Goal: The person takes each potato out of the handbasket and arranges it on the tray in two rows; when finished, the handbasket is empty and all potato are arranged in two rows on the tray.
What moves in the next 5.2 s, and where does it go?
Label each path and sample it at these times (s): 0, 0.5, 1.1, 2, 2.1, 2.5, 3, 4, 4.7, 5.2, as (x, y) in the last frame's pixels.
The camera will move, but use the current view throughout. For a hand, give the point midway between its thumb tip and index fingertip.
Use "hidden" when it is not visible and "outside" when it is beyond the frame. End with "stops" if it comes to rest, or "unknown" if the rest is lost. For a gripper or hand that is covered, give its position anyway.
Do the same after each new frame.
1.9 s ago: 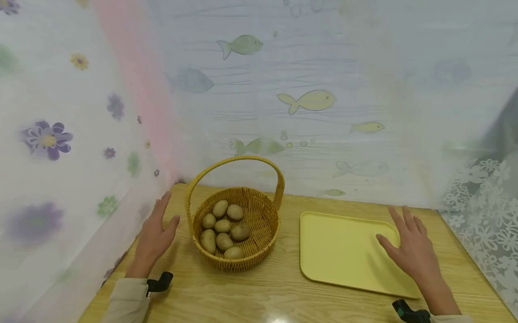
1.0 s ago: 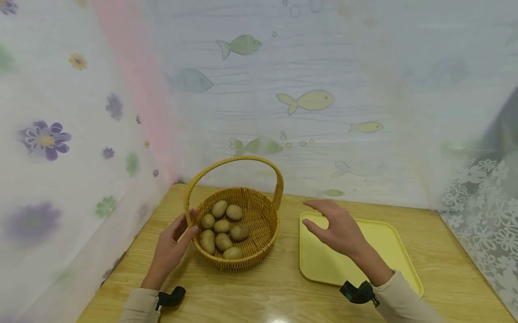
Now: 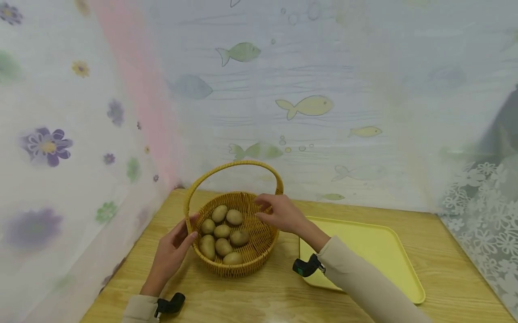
light brown potato: (234, 217) (234, 217) (234, 217) (235, 218) (235, 218) (234, 219) (237, 216) (240, 214) (244, 212) (249, 210)
right hand: (251, 209) (239, 205) (232, 205) (232, 211) (233, 213) (231, 218) (233, 215) (235, 213) (239, 211) (244, 210)

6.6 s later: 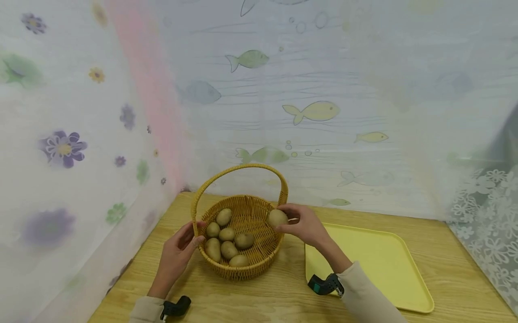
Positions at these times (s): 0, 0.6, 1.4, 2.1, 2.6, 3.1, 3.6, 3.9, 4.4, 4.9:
light brown potato: (278, 218) (290, 217) (306, 219) (314, 224) (316, 230) stops
right hand: (274, 218) (286, 216) (302, 218) (310, 224) (312, 228) (313, 231) (314, 227) (310, 220) (290, 215) (263, 216)

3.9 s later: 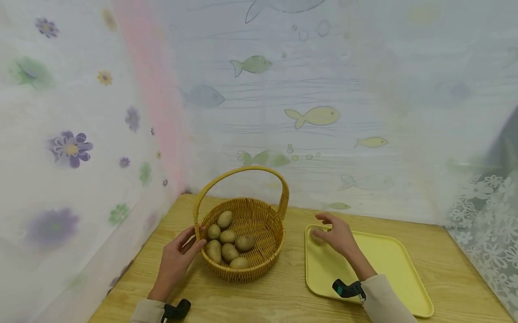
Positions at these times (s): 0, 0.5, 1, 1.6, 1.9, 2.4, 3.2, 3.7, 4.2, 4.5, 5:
darker brown potato: (244, 242) (244, 242) (244, 242) (244, 242) (244, 242) (244, 242) (244, 242) (244, 234) (248, 228) (252, 223) (260, 221)
right hand: (311, 222) (291, 218) (264, 218) (244, 222) (241, 224) (240, 234) (241, 241) (241, 233) (244, 226) (248, 222) (258, 219)

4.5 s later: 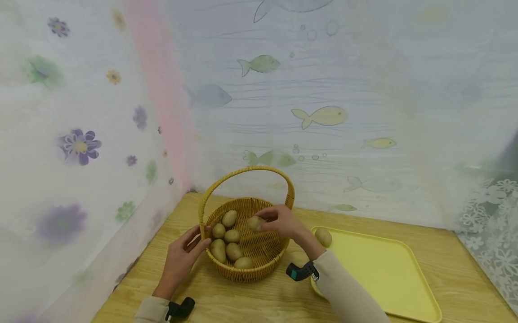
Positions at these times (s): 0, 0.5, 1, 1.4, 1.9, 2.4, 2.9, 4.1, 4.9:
darker brown potato: (257, 223) (265, 221) (278, 221) (286, 220) (299, 219) (311, 219) (322, 222) (338, 229) (344, 236)
right hand: (253, 222) (263, 220) (276, 219) (285, 218) (298, 218) (310, 219) (322, 221) (336, 227) (341, 235)

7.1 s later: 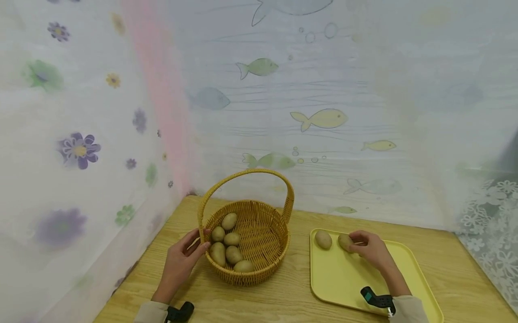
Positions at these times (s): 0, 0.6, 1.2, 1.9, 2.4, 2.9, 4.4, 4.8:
light brown potato: (229, 222) (229, 222) (229, 222) (229, 222) (229, 222) (229, 222) (236, 232) (238, 231)
left hand: (205, 234) (205, 234) (205, 236) (209, 240) (212, 241) stops
right hand: (345, 242) (332, 219) (292, 214) (264, 211) (250, 211) (241, 212) (235, 229) (236, 229)

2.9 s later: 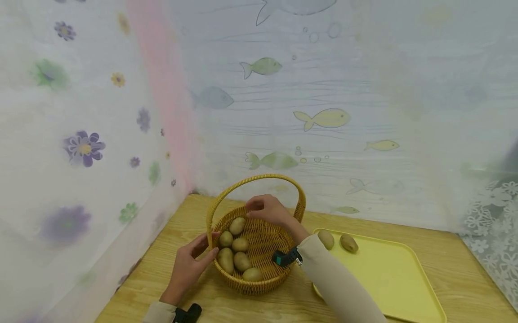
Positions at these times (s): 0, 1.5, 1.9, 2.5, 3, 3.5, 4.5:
light brown potato: (237, 226) (239, 231) (241, 230) (241, 224) (245, 221) (246, 219) (252, 219)
right hand: (244, 211) (237, 228) (238, 228) (238, 222) (241, 220) (242, 219) (248, 217)

